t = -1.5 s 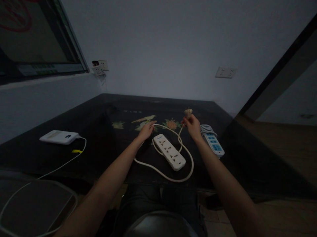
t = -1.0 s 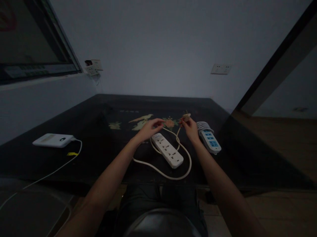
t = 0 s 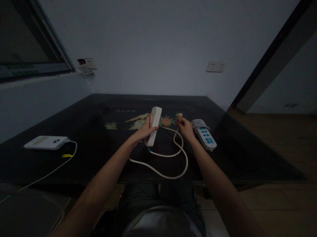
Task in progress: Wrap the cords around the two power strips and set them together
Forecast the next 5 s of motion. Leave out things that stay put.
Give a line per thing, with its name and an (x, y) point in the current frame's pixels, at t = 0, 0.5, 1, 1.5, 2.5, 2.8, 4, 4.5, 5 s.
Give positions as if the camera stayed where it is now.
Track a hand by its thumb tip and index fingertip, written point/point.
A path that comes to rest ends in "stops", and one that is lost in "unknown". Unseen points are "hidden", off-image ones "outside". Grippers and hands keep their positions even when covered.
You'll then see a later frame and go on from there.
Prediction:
white Philips power strip with cord: (154, 126) (156, 142) (156, 144) (155, 144) (154, 143) (154, 143) (158, 142) stops
left hand: (158, 126)/(153, 115) (163, 140)/(163, 129) (163, 144)/(162, 131) (170, 130)/(173, 126) (172, 124)/(173, 120) (161, 119)/(162, 118) (143, 81)/(148, 73) (142, 114)/(140, 108) (150, 123)/(148, 119)
right hand: (178, 123)/(176, 122) (178, 122)/(177, 122) (179, 122)/(176, 122) (179, 123)/(176, 120) (173, 124)/(168, 124) (171, 128)/(167, 127) (172, 128)/(172, 130) (176, 129)/(175, 128) (177, 128)/(176, 129)

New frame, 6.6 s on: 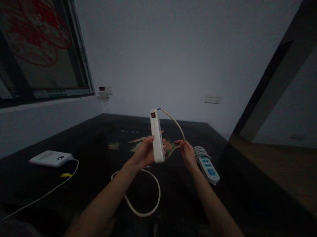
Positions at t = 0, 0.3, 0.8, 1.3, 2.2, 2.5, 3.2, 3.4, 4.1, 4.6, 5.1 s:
white Philips power strip with cord: (158, 136) (156, 137) (165, 150) (167, 142) (154, 149) (162, 162) (170, 167) (160, 165) (150, 159) (156, 157) (159, 156)
left hand: (156, 135)/(164, 133) (151, 142)/(159, 133) (154, 158)/(166, 145) (164, 153)/(164, 130) (148, 157)/(155, 141) (151, 170)/(159, 157) (161, 180)/(166, 161) (156, 173)/(158, 158) (150, 162)/(152, 152) (154, 149)/(162, 157) (160, 154)/(157, 149)
right hand: (184, 141)/(178, 146) (187, 138)/(183, 139) (179, 137)/(175, 137) (177, 147)/(171, 144) (180, 148)/(181, 149) (178, 144)/(183, 146) (179, 141)/(176, 143) (192, 138)/(188, 138) (180, 159)/(175, 162) (179, 160)/(173, 161) (173, 165)/(170, 166)

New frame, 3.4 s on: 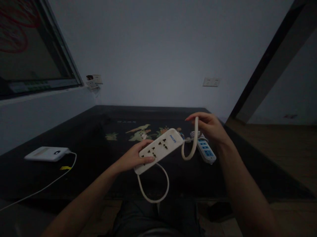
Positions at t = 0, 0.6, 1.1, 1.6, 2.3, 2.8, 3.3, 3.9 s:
white Philips power strip with cord: (158, 151) (148, 146) (153, 144) (157, 142) (132, 126) (126, 123) (142, 135) (153, 154)
left hand: (155, 159)/(156, 145) (147, 148)/(150, 139) (151, 136)/(160, 143) (157, 139)/(154, 135) (133, 123)/(129, 121) (122, 116)/(133, 118) (143, 128)/(146, 130) (156, 151)/(157, 146)
right hand: (190, 121)/(186, 121) (179, 144)/(173, 147) (177, 145)/(171, 146) (172, 149)/(168, 151) (191, 148)/(187, 148) (184, 154)/(177, 152) (181, 140)/(177, 143) (156, 135)/(159, 135)

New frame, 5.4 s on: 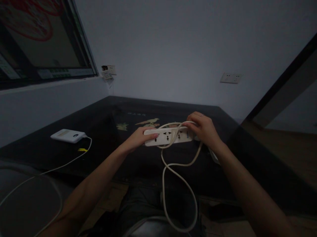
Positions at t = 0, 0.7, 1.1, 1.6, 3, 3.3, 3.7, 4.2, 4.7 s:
white Philips power strip with cord: (168, 136) (171, 151) (172, 131) (151, 115) (169, 158) (162, 128) (140, 115) (139, 120) (148, 125)
left hand: (159, 136)/(159, 133) (155, 149)/(160, 141) (149, 137)/(152, 128) (140, 122)/(138, 118) (140, 149)/(150, 142) (136, 135)/(145, 131) (128, 125)/(130, 121) (129, 126)/(132, 123) (140, 132)/(137, 127)
right hand: (182, 123)/(189, 127) (167, 122)/(174, 122) (170, 127)/(169, 132) (170, 157)/(169, 160) (170, 125)/(177, 134) unknown

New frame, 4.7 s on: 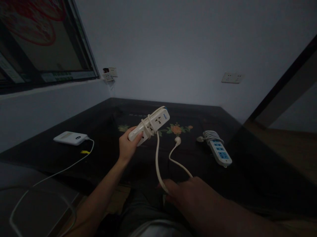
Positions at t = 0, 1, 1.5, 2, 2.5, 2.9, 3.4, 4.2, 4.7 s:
white Philips power strip with cord: (150, 126) (166, 181) (156, 130) (159, 129) (164, 137) (166, 139) (172, 141) (182, 145) (201, 172)
left hand: (143, 133)/(139, 128) (138, 172)/(146, 158) (134, 142)/(144, 136) (144, 141)/(146, 135) (151, 149)/(147, 141) (155, 152)/(150, 142) (157, 154)/(155, 145) (155, 155)/(161, 148) (166, 172)/(173, 163)
right hand: (171, 200)/(165, 197) (189, 115)/(190, 119) (176, 130)/(181, 140) (180, 132)/(173, 127) (178, 134)/(177, 142) (178, 140)/(176, 146) (184, 144)/(171, 142) (182, 146)/(177, 146) (174, 129)/(171, 128)

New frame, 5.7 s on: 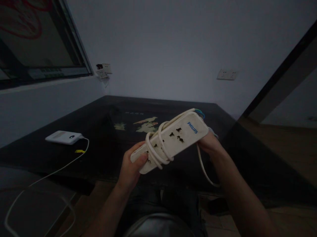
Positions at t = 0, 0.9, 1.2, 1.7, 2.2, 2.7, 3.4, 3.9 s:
white Philips power strip with cord: (169, 141) (149, 131) (157, 145) (171, 178) (155, 138) (155, 139) (155, 143) (172, 174)
left hand: (148, 154)/(149, 143) (142, 142)/(138, 134) (146, 154)/(145, 144) (145, 178)/(150, 162) (138, 150)/(142, 143) (146, 149)/(142, 143) (146, 151)/(144, 144) (155, 173)/(158, 164)
right hand: (182, 132)/(181, 130) (180, 171)/(173, 171) (185, 149)/(184, 156) (178, 142)/(182, 150) (179, 142)/(180, 149) (174, 172)/(169, 151) (192, 165)/(183, 160) (186, 143)/(188, 146)

